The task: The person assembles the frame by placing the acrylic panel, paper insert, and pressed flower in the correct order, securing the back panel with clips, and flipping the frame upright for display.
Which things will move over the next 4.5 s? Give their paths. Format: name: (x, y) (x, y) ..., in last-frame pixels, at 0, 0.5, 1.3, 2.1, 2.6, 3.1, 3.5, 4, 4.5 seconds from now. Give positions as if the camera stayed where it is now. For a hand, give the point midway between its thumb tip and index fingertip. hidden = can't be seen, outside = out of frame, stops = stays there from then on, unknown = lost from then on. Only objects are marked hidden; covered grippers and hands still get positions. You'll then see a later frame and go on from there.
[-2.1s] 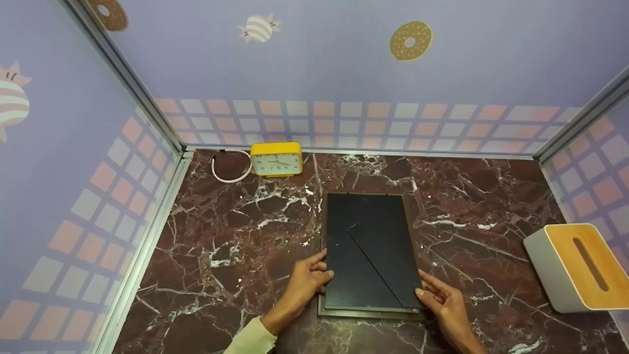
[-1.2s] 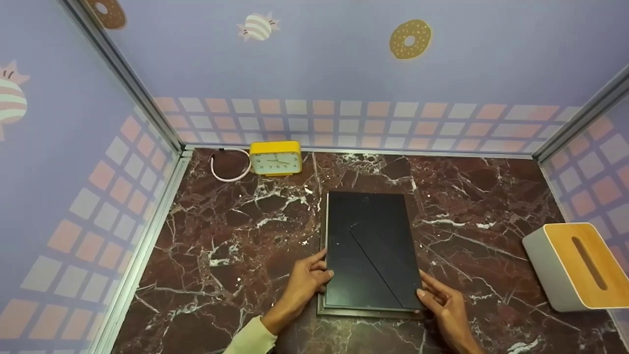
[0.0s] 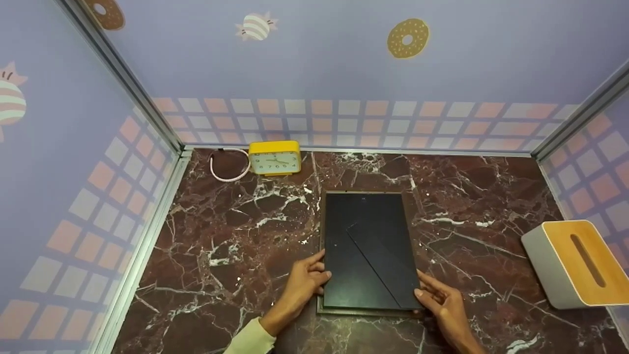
left hand: (325, 258) (326, 257) (325, 257) (327, 256) (328, 254) (315, 228) (322, 194) (326, 188) (327, 190)

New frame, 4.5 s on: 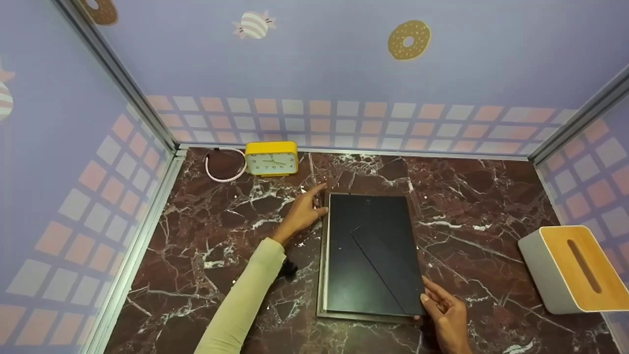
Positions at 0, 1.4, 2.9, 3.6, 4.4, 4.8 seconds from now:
left hand: (324, 192) (326, 193) (325, 253) (326, 251) stops

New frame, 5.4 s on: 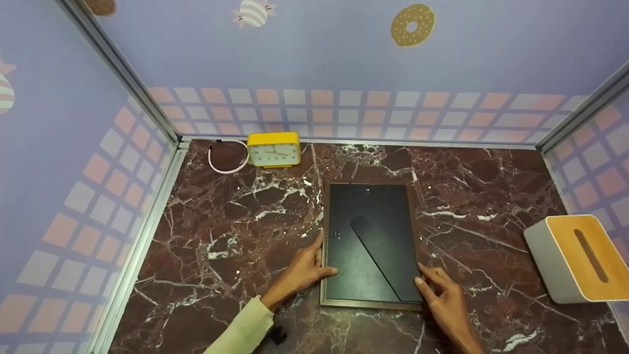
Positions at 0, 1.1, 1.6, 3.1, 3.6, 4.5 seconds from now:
left hand: (326, 245) (322, 235) (321, 231) (329, 232) (333, 227) (335, 218)
right hand: (412, 266) (412, 262) (412, 263) (408, 267) (405, 270) (387, 288)

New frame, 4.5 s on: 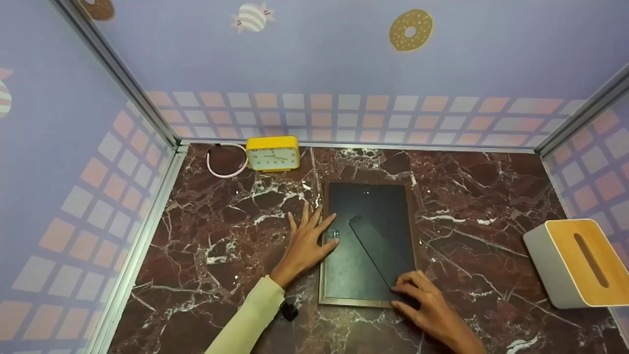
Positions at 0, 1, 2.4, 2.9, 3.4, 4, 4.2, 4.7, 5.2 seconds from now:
right hand: (387, 293) (385, 292) (418, 270) (415, 273) (414, 272) (412, 271) (412, 270) (424, 245) (427, 209)

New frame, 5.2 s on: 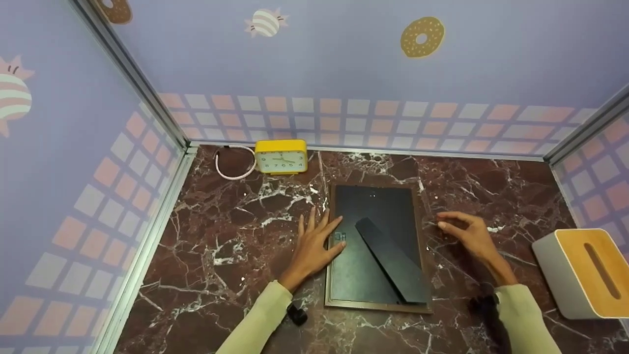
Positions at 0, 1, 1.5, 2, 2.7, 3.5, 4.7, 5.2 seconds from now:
right hand: (434, 215) (411, 199) (408, 198) (407, 199) (405, 199) (401, 188) (392, 190) (396, 191)

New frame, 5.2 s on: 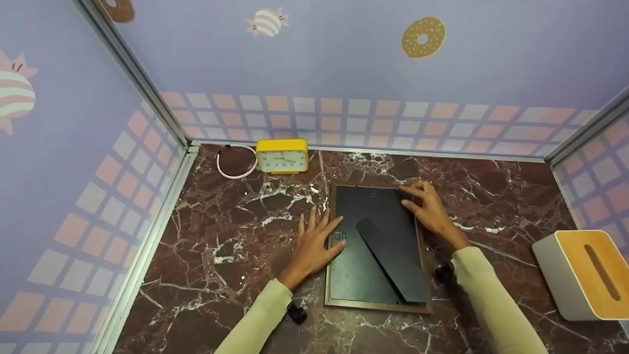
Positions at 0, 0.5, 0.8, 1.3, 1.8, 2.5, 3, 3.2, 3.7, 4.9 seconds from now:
right hand: (396, 191) (411, 204) (410, 211) (410, 217) stops

